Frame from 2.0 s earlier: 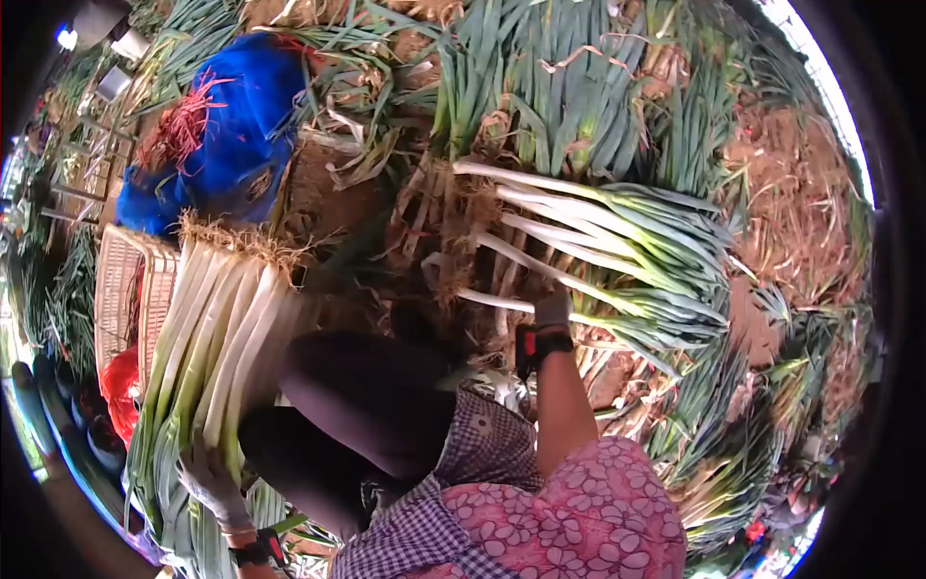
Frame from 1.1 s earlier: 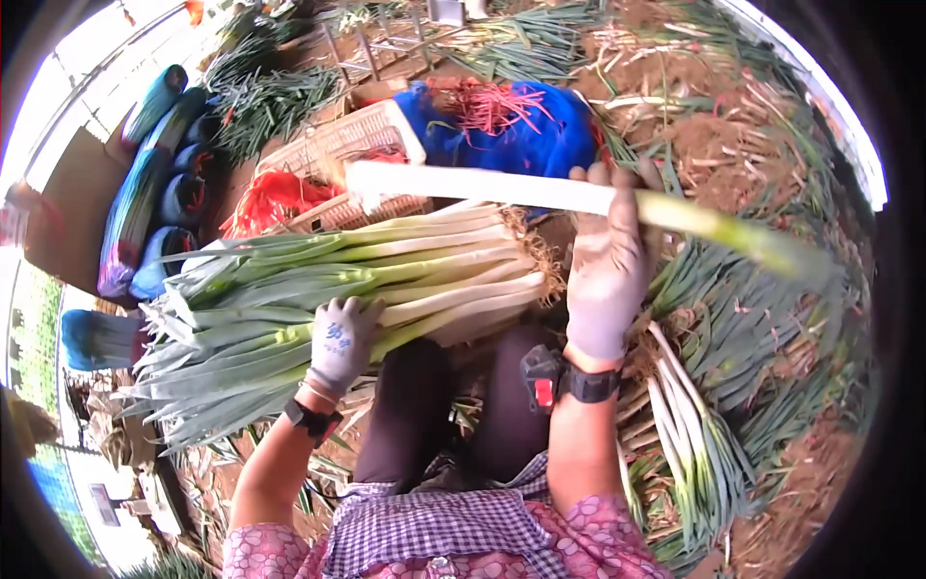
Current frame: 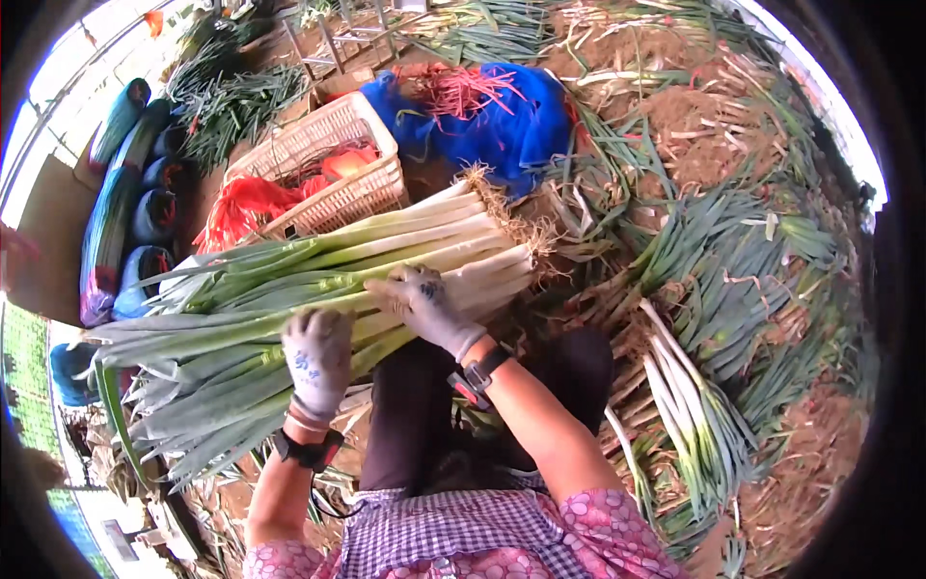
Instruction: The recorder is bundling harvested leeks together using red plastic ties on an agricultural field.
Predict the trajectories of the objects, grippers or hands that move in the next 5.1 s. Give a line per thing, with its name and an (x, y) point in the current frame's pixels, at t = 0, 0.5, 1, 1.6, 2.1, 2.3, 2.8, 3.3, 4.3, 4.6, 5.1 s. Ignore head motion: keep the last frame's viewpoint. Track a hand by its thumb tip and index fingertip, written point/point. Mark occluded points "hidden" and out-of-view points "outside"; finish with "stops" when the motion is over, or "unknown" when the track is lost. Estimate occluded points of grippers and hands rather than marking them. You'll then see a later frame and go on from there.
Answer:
single leek: hidden hidden hidden hidden hidden hidden hidden (691, 405) (680, 407) (676, 270) (329, 279)
left hand: (339, 332)/(342, 310) (331, 312)/(325, 300) (331, 310)/(326, 297) (321, 315)/(318, 296) (332, 403)/(306, 332) (311, 386)/(286, 314) (316, 325)/(305, 310) (285, 316)/(277, 310) (290, 316)/(285, 312) (303, 311)/(295, 307) (311, 319)/(301, 320)
right hand: (382, 301)/(368, 283) (464, 276)/(459, 258) (455, 264)/(453, 254) (519, 227)/(519, 194) (470, 250)/(464, 222) (464, 254)/(455, 228) (471, 254)/(463, 230) (513, 235)/(519, 212) (684, 395)/(680, 390) (692, 278)/(689, 263) (328, 285)/(303, 271)

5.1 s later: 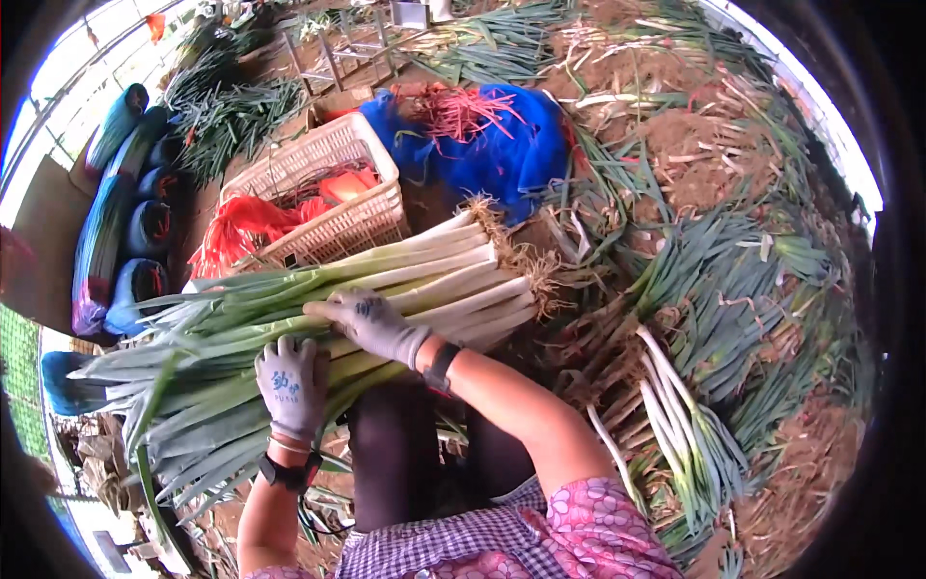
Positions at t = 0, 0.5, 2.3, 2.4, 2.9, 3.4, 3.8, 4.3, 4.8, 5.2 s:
single leek: hidden hidden (678, 433) (638, 393) (574, 90) (315, 281) (327, 272) (321, 307) (307, 302) (320, 314)
left hand: (314, 353)/(303, 354) (300, 323)/(296, 306) (319, 311)/(319, 307) (290, 314)/(290, 308) (315, 322)/(311, 316) (311, 324)/(307, 314) (312, 325)/(307, 311) (315, 333)/(313, 323) (298, 341)/(292, 327) (294, 303)/(292, 295)
right hand: (330, 319)/(305, 304) (412, 279)/(415, 268) (666, 416)/(669, 411) (628, 383)/(629, 376) (512, 130)/(517, 105) (375, 278)/(362, 255) (370, 273)/(357, 253) (384, 307)/(365, 284) (385, 310)/(372, 291) (384, 314)/(373, 301)

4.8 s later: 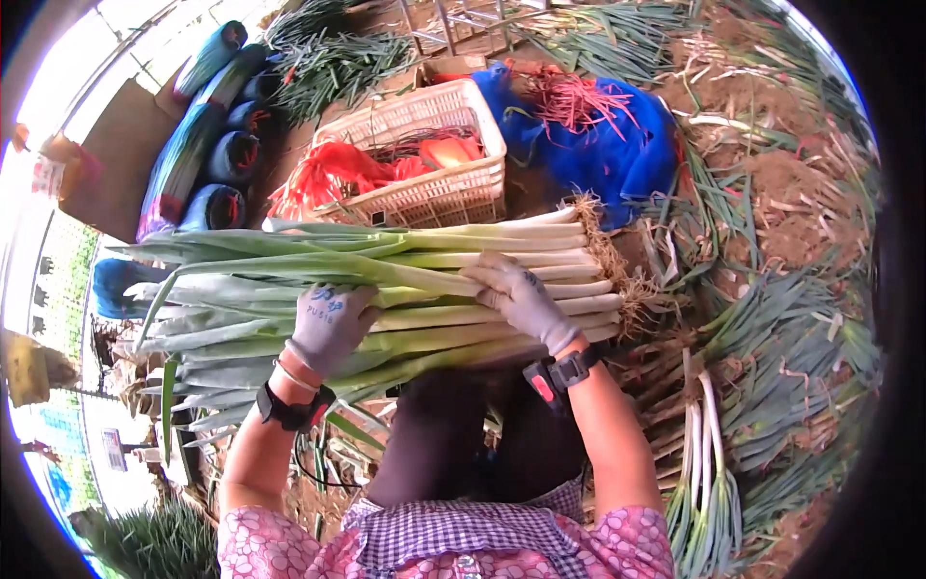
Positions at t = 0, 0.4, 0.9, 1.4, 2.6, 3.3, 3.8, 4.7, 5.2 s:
single leek: (391, 274) (402, 293) (432, 283) (432, 283) hidden hidden hidden hidden hidden
single leek: hidden hidden hidden hidden (727, 466) (713, 461) (698, 481) (430, 235) (434, 228)
left hand: (370, 308)/(367, 291) (376, 270)/(375, 261) (386, 302)/(382, 289) (384, 297)/(377, 295) (364, 279)/(366, 265) (376, 286)/(383, 265) (383, 280)/(388, 269) (388, 286)/(389, 274) (387, 263)/(391, 237)
right hand: (469, 295)/(460, 272) (467, 299)/(459, 282) (539, 270)/(542, 246) (540, 276)/(541, 257) (657, 302)/(655, 294) (711, 426)/(702, 426) (702, 470)/(700, 463) (478, 258)/(455, 229) (473, 263)/(454, 239)

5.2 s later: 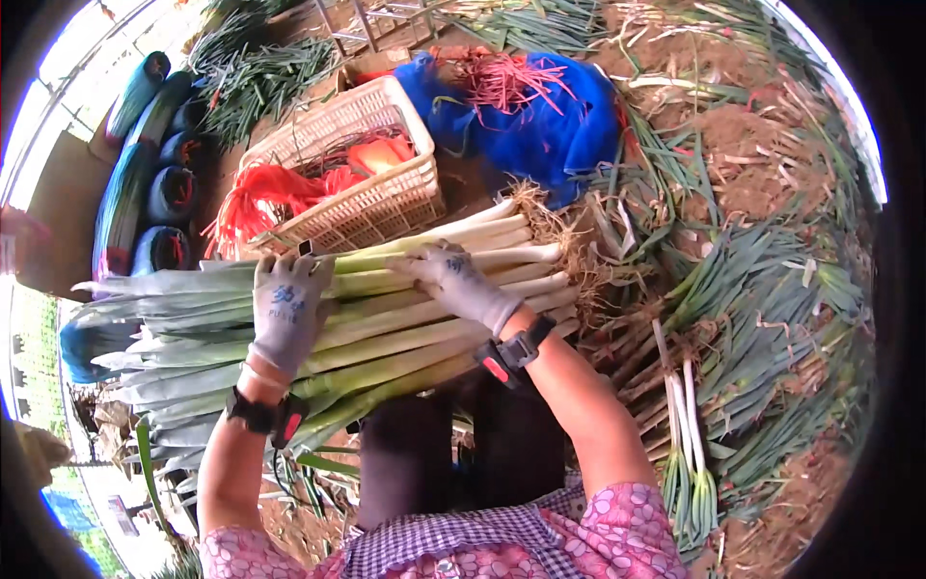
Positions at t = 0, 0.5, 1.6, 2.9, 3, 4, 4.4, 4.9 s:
single leek: (340, 275) (396, 281) (372, 281) hidden hidden hidden hidden hidden
single leek: (697, 449) (697, 449) (697, 449) (685, 438) (667, 439) (310, 274) (309, 269) (351, 272)
left hand: (315, 303)/(312, 275) (303, 320)/(303, 301) (305, 300)/(300, 280) (268, 291)/(264, 278) (268, 291)/(264, 278) (300, 310)/(294, 294) (285, 278)/(274, 274) (274, 294)/(266, 299)
right hand: (406, 281)/(381, 262) (451, 263)/(453, 243) (454, 246)/(463, 246) (685, 425)/(678, 423) (681, 427)/(677, 421) (378, 279)/(362, 257) (444, 244)/(449, 223) (447, 250)/(460, 218)

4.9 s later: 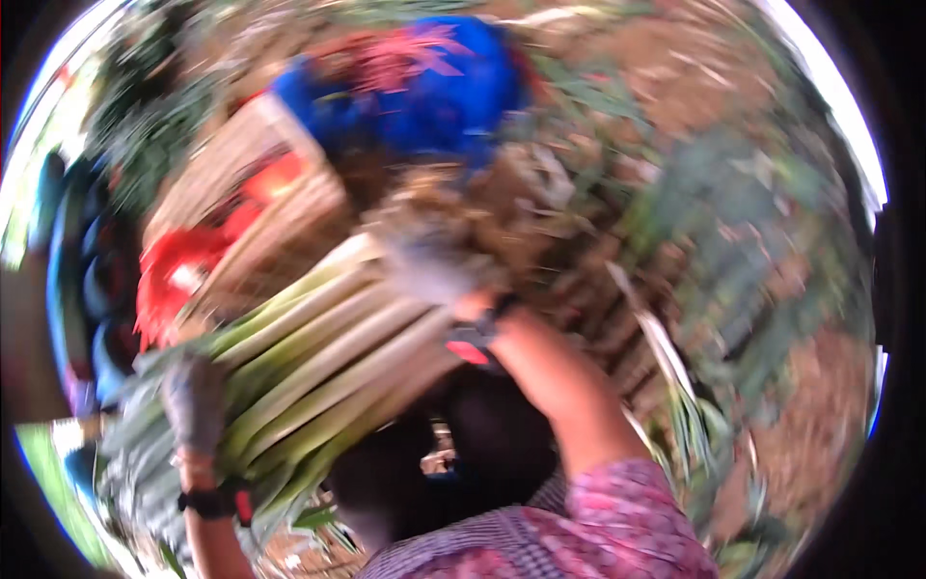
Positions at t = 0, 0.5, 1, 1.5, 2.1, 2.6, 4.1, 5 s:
single leek: (683, 388) (683, 388) (678, 378) (681, 380) (683, 368) (659, 279) (239, 335) (264, 307)
left hand: (210, 368)/(204, 376) (197, 342)/(197, 348) (180, 343)/(181, 349) (172, 345)/(174, 352) (190, 362)/(190, 365) (207, 373)/(200, 375) (204, 357)/(194, 328) (216, 347)/(205, 340)
right hand: (361, 268)/(366, 227) (677, 339)/(674, 340) (677, 353)/(668, 367) (672, 355)/(674, 370) (684, 345)/(677, 344) (645, 281)/(662, 267) (289, 310)/(268, 288) (326, 263)/(326, 230)

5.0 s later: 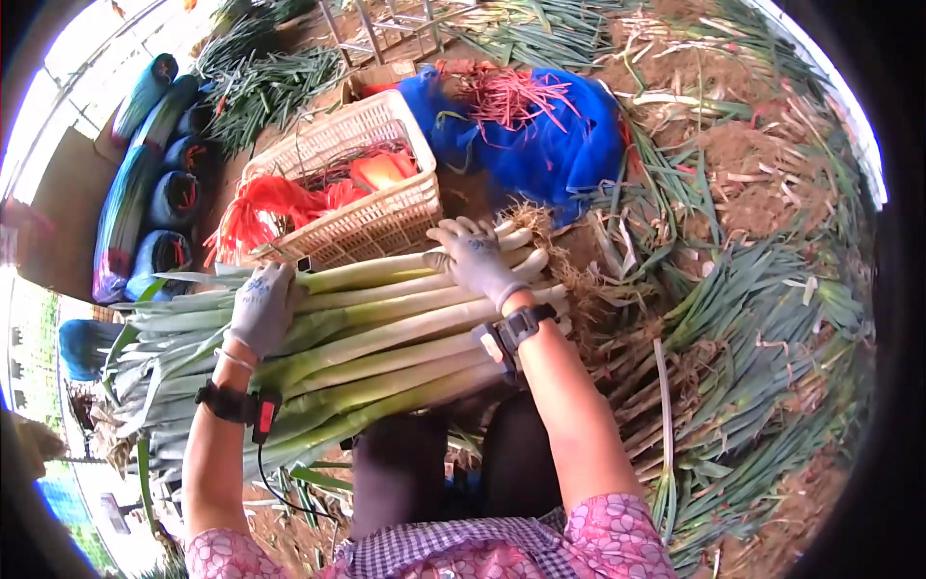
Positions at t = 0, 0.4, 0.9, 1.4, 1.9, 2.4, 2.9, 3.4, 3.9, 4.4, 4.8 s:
large bundle of leeks: (333, 355) (333, 355) (333, 355) (333, 355) (333, 355) (333, 355) (333, 355) (333, 355) (323, 346) (346, 360) (356, 378)
single leek: (347, 275) (370, 269) (370, 269) (370, 269) (370, 269) hidden hidden hidden hidden hidden hidden
single leek: (668, 441) (668, 441) (661, 457) (688, 405) (471, 58) (288, 264) (315, 273) (327, 272) hidden hidden hidden
left hand: (293, 291)/(284, 282) (293, 285)/(284, 280) (270, 275)/(265, 278) (256, 275)/(249, 274) (288, 291)/(279, 283) (290, 291)/(285, 281) (283, 271)/(279, 278) (286, 272)/(287, 274) (293, 264)/(289, 268) (283, 276)/(286, 274) (287, 282)/(290, 275)
right hand: (419, 257)/(426, 229) (478, 265)/(480, 232) (669, 427)/(664, 422) (686, 395)/(688, 389) (480, 138)/(483, 112) (349, 253)/(333, 243) (378, 256)/(363, 246) (451, 242)/(451, 236) (470, 367)/(448, 289) (492, 386)/(459, 308) (493, 388)/(459, 318)

